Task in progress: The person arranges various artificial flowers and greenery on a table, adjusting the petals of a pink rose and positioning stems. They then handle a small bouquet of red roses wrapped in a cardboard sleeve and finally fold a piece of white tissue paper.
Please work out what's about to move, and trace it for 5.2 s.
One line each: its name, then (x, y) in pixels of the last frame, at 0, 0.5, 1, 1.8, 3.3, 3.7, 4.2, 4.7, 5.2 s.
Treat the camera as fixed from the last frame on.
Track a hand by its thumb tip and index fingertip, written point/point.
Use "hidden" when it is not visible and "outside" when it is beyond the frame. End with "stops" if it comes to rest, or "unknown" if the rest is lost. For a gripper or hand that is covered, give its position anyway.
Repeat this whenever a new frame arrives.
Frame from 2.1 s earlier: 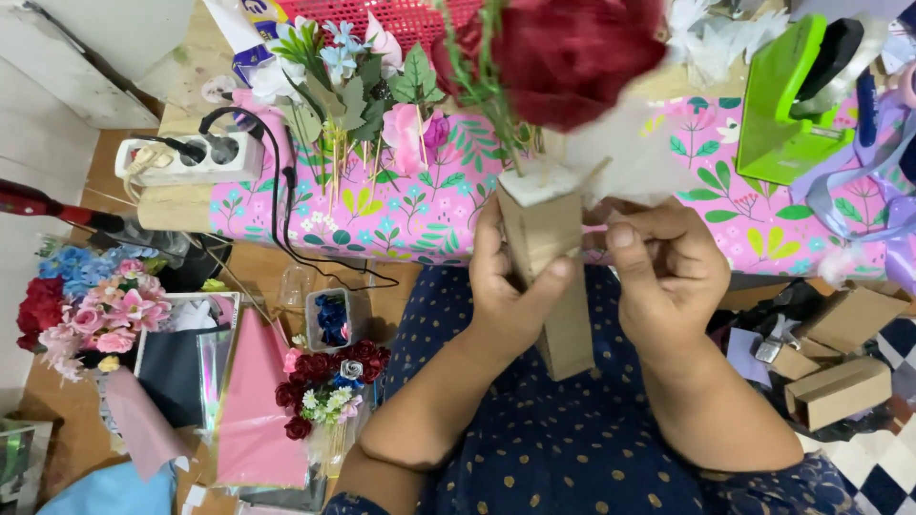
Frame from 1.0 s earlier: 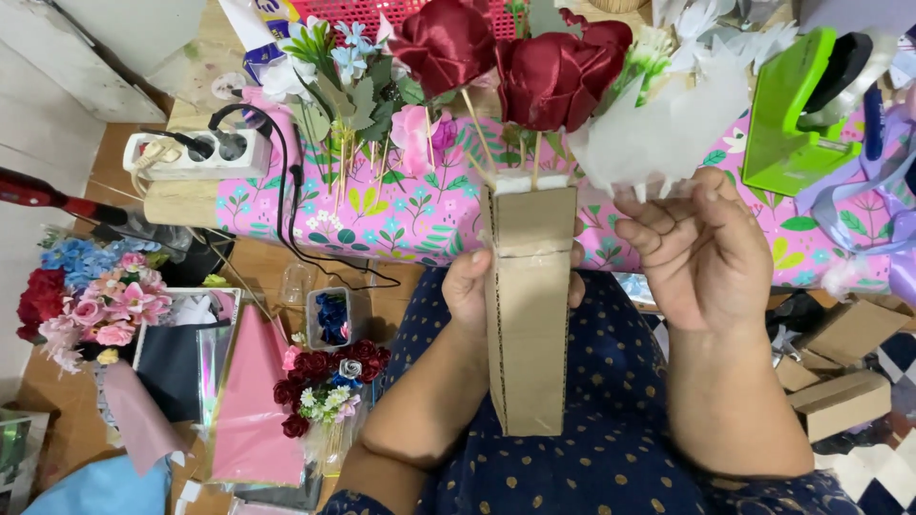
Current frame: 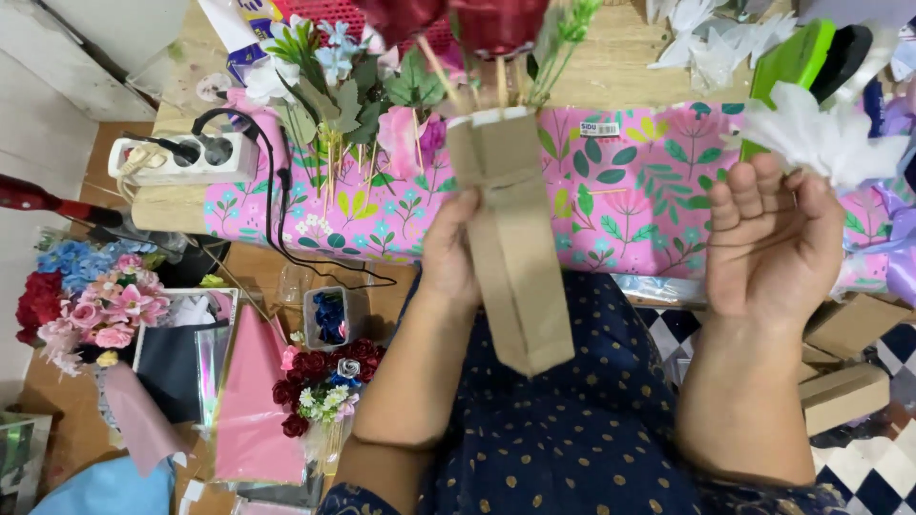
red rose bouquet in cardboard sleeve: (507, 193) (613, 148) (574, 126) stops
white folded tissue paper: (822, 139) (900, 162) (871, 179) (595, 241) (582, 273) (613, 239) (582, 242) (591, 251) (588, 244)
left hand: (472, 196)/(505, 185) (609, 127)/(623, 123) (723, 242)/(711, 189) (594, 282)/(524, 167) (551, 324)/(554, 220) (608, 333)/(576, 304) (559, 283)/(572, 255) (622, 336)/(537, 213) (570, 284)/(586, 278)
right hand: (805, 181)/(792, 182) (830, 200)/(817, 176) (776, 209)/(766, 203) (658, 268)/(660, 280) (637, 301)/(637, 296) (645, 285)/(646, 288) (594, 294)/(600, 293) (606, 307)/(606, 289) (601, 291)/(609, 293)

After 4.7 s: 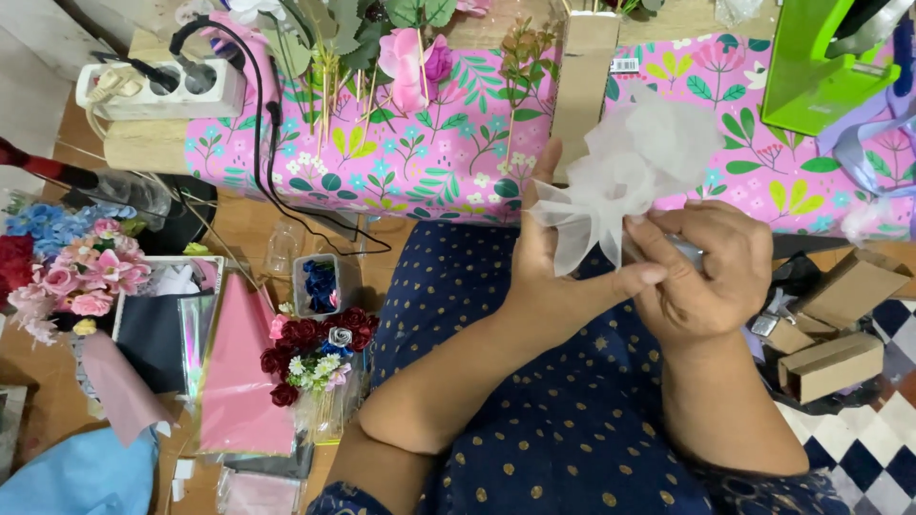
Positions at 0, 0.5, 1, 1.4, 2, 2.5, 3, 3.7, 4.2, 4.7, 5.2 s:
white folded tissue paper: (618, 179) (614, 173) (600, 176) (593, 170) (588, 172) (595, 168) (582, 172) (563, 176) (552, 172) (573, 173) (584, 171)
left hand: (650, 269)/(556, 143) (592, 216)/(609, 212) (575, 215)/(597, 210) (568, 208)/(590, 219) (571, 207)/(588, 192) (596, 209)/(603, 192) (591, 202)/(590, 202) (585, 185)/(586, 200) (571, 185)/(571, 199) (588, 192)/(578, 174) (590, 211)/(603, 192)
right hand: (633, 238)/(633, 220) (625, 226)/(635, 226) (620, 235)/(627, 221) (625, 227)/(631, 217) (645, 210)/(653, 206) (608, 224)/(610, 212) (617, 235)/(616, 222) (614, 229)/(610, 214) (608, 222)/(607, 208) (639, 219)/(639, 183) (650, 183)/(651, 183)

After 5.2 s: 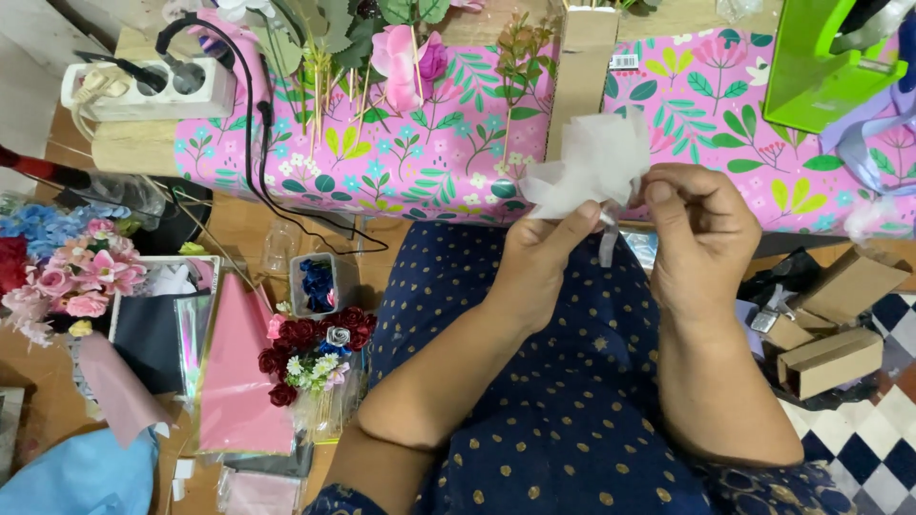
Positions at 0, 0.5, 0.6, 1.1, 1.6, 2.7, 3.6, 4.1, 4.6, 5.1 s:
white folded tissue paper: (587, 167) (602, 199) (611, 220) (614, 253) (622, 273) (611, 272) (613, 258) (606, 264) (603, 260) (597, 254)
left hand: (592, 210)/(606, 189) (666, 267)/(645, 171) (643, 237)/(643, 175) (620, 236)/(616, 225) (622, 246)/(627, 229) (602, 237)/(609, 224) (626, 252)/(609, 202) (616, 245)/(598, 197) (614, 240)/(595, 191) (612, 232)/(592, 185)
right hand: (655, 180)/(656, 180) (641, 210)/(644, 203) (641, 216)/(643, 213) (656, 238)/(642, 226) (671, 242)/(657, 240) (666, 259)/(668, 255) (653, 243)/(683, 245) (651, 243)/(687, 242) (648, 241)/(686, 236) (647, 235)/(683, 229)

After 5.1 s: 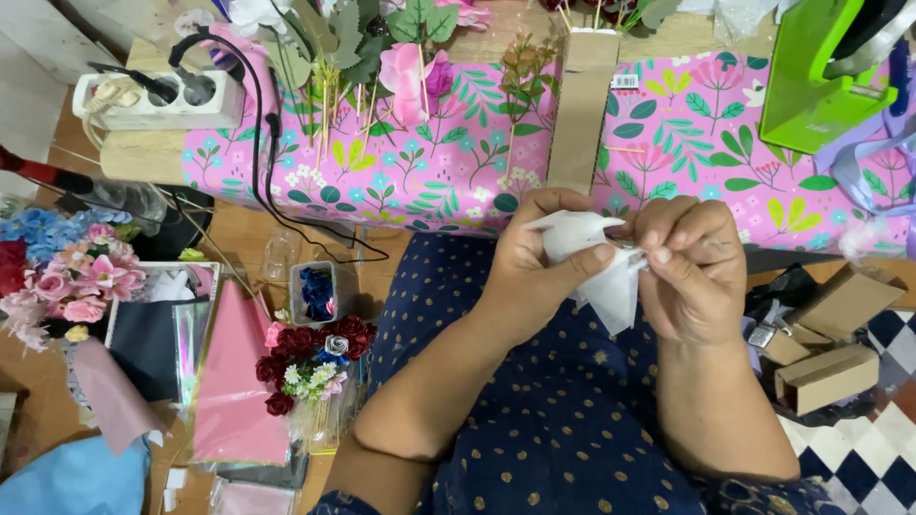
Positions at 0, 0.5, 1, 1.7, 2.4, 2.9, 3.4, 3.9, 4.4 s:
white folded tissue paper: (598, 269) (590, 260) (592, 255) (660, 251) (841, 244) (806, 237) (741, 238) (690, 274) (685, 279)
white folded tissue paper: hidden hidden hidden (547, 244) (701, 50) (707, 36) (712, 22) stops
left hand: (613, 248)/(594, 201) (597, 241)/(574, 202) (596, 236)/(569, 206) (569, 233)/(543, 206) (702, 86)/(725, 7) (792, 44)/outside (747, 200)/(749, 203) (691, 247)/(696, 241) (671, 258)/(684, 253)
right hand: (647, 250)/(682, 246) (648, 236)/(668, 231) (647, 220)/(664, 214) (707, 204)/(726, 200) outside (882, 217)/(912, 218) (785, 208)/(824, 208) (738, 229)/(779, 224) (733, 246)/(771, 246)

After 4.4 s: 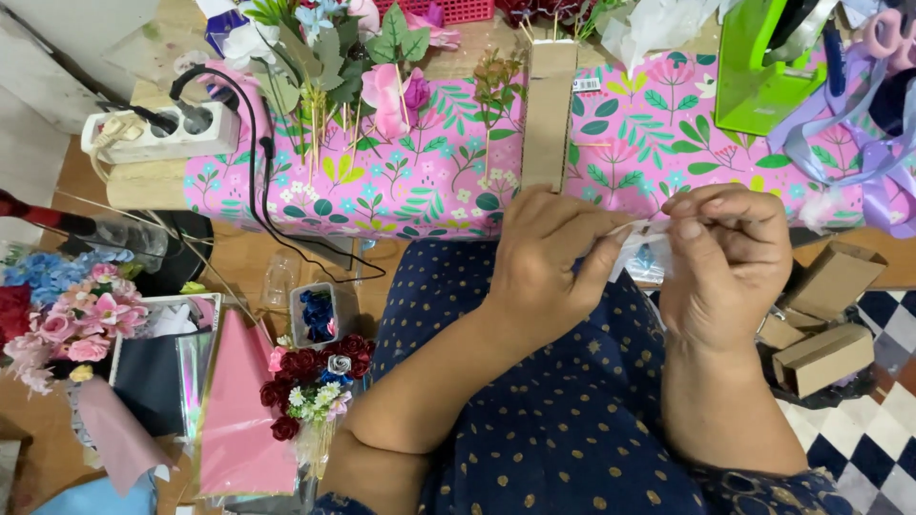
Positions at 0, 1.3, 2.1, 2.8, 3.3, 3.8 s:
white folded tissue paper: (640, 250) (594, 244) (594, 223) (584, 224) (579, 219) (538, 224)
left hand: (621, 229)/(633, 225) (604, 225)/(618, 190) (595, 215)/(619, 203) (579, 209)/(606, 208) (561, 212)/(599, 203) (536, 208)/(537, 177)
right hand: (681, 218)/(713, 214) (622, 226)/(676, 205) (618, 223)/(656, 203) (602, 231)/(641, 207) (599, 226)/(633, 198) (629, 221)/(676, 196)

